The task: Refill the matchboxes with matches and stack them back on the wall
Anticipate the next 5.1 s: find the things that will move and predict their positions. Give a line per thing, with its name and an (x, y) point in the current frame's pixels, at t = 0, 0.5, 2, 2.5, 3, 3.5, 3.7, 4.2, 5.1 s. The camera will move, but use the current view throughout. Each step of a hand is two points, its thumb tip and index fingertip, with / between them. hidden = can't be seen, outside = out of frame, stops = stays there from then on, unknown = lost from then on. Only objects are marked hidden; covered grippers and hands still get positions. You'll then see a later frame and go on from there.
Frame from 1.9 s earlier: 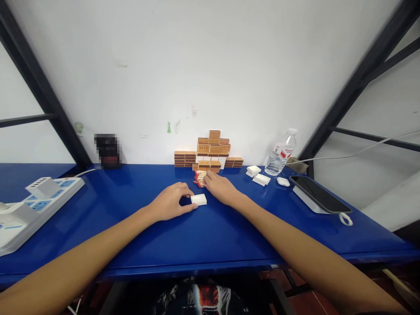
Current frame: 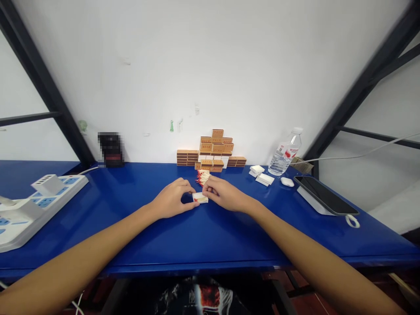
red-tipped match: hidden hidden (211, 190) (211, 190) (201, 198) (200, 200) (200, 201) hidden hidden
right hand: (206, 191)/(206, 195) (207, 187)/(209, 187) (212, 187)/(215, 190) (214, 184)/(215, 186) (204, 194)/(203, 194) (203, 197)/(203, 199) (203, 199)/(202, 200) (202, 202)/(202, 204) (201, 210)/(200, 202)

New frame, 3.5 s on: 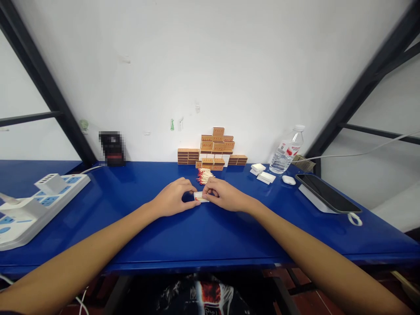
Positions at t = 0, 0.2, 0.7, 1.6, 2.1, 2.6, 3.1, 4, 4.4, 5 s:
red-tipped match: hidden hidden hidden hidden hidden hidden hidden (212, 188) (213, 187) (201, 196)
right hand: (204, 196)/(204, 197) (204, 197)/(203, 198) (203, 200)/(203, 203) (202, 208)/(202, 201) (203, 207)/(203, 199) (202, 207)/(201, 201) (202, 205)/(204, 203) (212, 188)/(216, 187) (214, 186)/(218, 188) (202, 195)/(204, 196)

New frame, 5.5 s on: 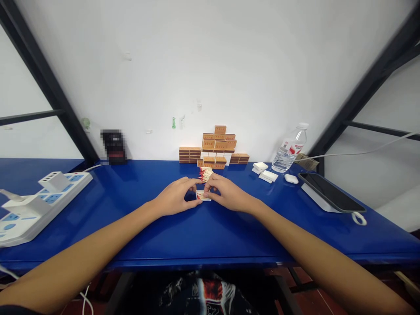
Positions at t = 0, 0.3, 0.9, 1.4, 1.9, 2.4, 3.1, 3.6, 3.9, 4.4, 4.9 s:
right hand: (206, 194)/(206, 195) (205, 193)/(205, 195) (207, 195)/(205, 196) (207, 195)/(206, 196) (206, 193)/(203, 197) (206, 192)/(202, 197) (218, 187)/(219, 186) stops

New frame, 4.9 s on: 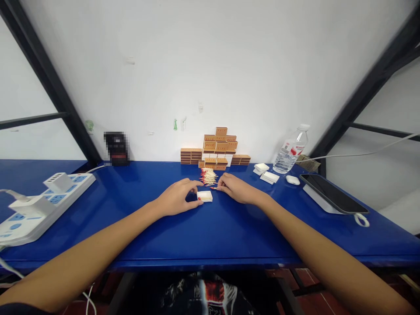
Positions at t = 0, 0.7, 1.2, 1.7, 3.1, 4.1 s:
red-tipped match: (215, 188) (206, 196) (206, 197) hidden hidden hidden
right hand: (218, 187)/(220, 190) (209, 193)/(211, 196) (207, 194)/(210, 196) (209, 198)/(212, 199) (220, 184)/(222, 186) (212, 184)/(214, 186)

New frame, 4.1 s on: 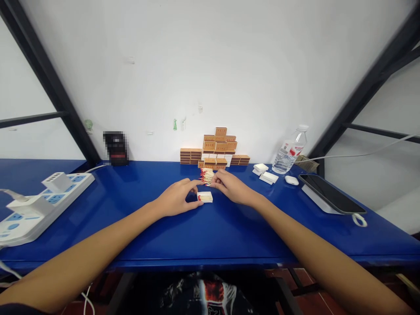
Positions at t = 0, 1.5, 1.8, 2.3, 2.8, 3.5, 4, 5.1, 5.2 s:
right hand: (211, 184)/(213, 186) (209, 191)/(209, 192) (211, 191)/(213, 193) (209, 192)/(210, 194) (215, 183)/(215, 184) (209, 189)/(210, 192) (209, 185)/(212, 186) (211, 182)/(214, 184) (213, 180)/(215, 182)

